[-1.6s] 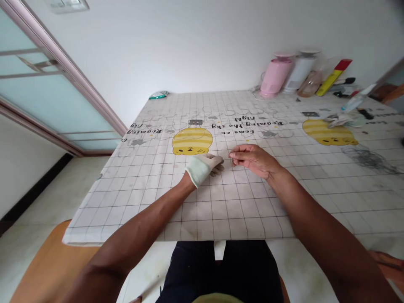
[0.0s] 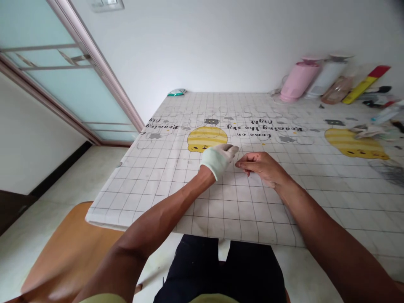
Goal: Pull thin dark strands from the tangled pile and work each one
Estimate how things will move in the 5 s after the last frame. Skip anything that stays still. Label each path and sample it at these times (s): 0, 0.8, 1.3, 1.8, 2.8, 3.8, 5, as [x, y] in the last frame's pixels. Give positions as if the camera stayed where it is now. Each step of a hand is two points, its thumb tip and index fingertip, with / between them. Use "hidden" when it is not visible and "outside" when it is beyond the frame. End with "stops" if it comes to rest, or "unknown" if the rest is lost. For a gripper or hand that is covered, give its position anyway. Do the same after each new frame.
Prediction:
thin dark strand: [236, 161] [244, 161] [240, 160] [236, 164] [239, 160] [235, 155] [160, 144]
left hand: [235, 148]/[236, 158] [242, 167]/[245, 165] [237, 152]/[240, 158] [234, 150]/[237, 153] [242, 166]/[241, 168] [219, 151]/[223, 159] unknown
right hand: [236, 164]/[240, 168] [247, 155]/[249, 157] [245, 162]/[246, 164] [240, 167]/[237, 167] [243, 157]/[238, 159] [243, 156]/[241, 156] [164, 141]/[164, 144]

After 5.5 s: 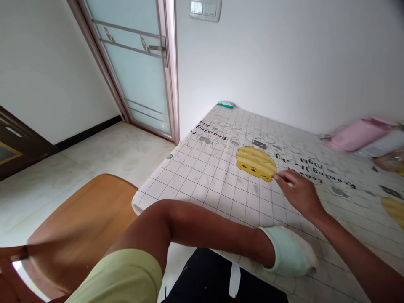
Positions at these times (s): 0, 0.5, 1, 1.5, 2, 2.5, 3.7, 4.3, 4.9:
right hand: [276, 177]/[274, 181] outside outside outside outside outside outside outside outside

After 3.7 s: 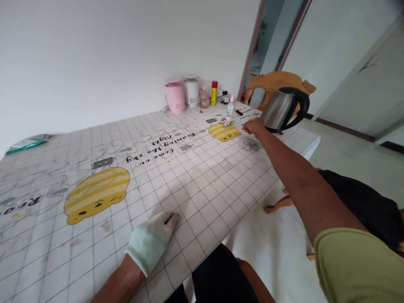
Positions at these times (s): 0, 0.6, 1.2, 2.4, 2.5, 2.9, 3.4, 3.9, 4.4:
thin dark strand: hidden [243, 138] [236, 144] [229, 152] [228, 152] [225, 152] [164, 184] [119, 205] [120, 204]
right hand: [240, 125]/[244, 125] [242, 125]/[243, 125] [235, 142]/[239, 141] [235, 143]/[236, 147] [235, 144]/[236, 147] [237, 142]/[237, 147] [168, 169]/[169, 172] [104, 195]/[119, 196] [120, 196]/[121, 197]

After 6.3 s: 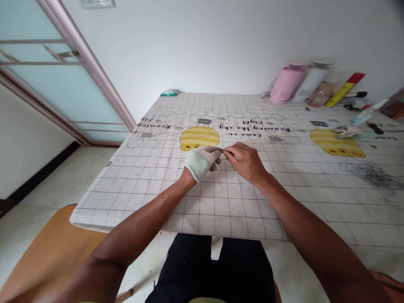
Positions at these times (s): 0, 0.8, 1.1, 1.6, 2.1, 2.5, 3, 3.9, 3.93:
left hand: [219, 152]/[224, 157] [218, 155]/[224, 154] [221, 158]/[227, 162] [219, 155]/[224, 151] [216, 150]/[220, 147] [221, 154]/[228, 157] [230, 165]/[233, 165] [222, 161]/[224, 164] [221, 160]/[223, 164]
right hand: [226, 152]/[223, 157] [226, 152]/[229, 163] [225, 153]/[226, 162] [227, 152]/[221, 154] [233, 148]/[228, 142] [224, 152]/[221, 150] [234, 141]/[230, 144] [225, 153]/[225, 154] [225, 153]/[226, 154]

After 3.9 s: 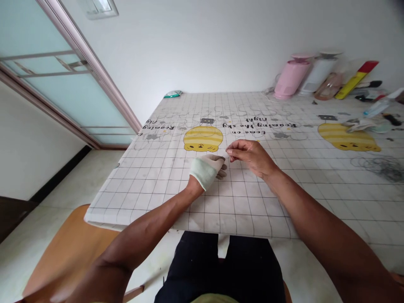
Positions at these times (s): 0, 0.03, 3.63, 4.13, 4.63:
thin dark strand: [227, 157] [227, 157] [226, 148] [183, 141] [173, 143]
left hand: [225, 159]/[227, 163] [224, 159]/[226, 162] [216, 152]/[219, 155] unknown
right hand: [227, 151]/[228, 152] [228, 151]/[229, 152] [233, 149]/[234, 149] [184, 139]/[187, 142] [175, 142]/[178, 143]

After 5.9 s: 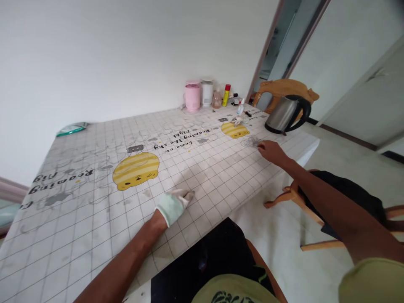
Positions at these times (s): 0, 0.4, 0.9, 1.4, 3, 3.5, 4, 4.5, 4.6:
thin dark strand: hidden hidden [270, 139] [274, 136] [256, 136] [253, 147] [253, 148] [214, 150] [201, 152]
right hand: [259, 148]/[257, 149] [247, 140]/[245, 140] [270, 134]/[271, 134] [279, 125]/[281, 126] [258, 121]/[261, 125] [251, 139]/[258, 141] [258, 140]/[262, 145] [220, 138]/[223, 145] [205, 143]/[209, 151]

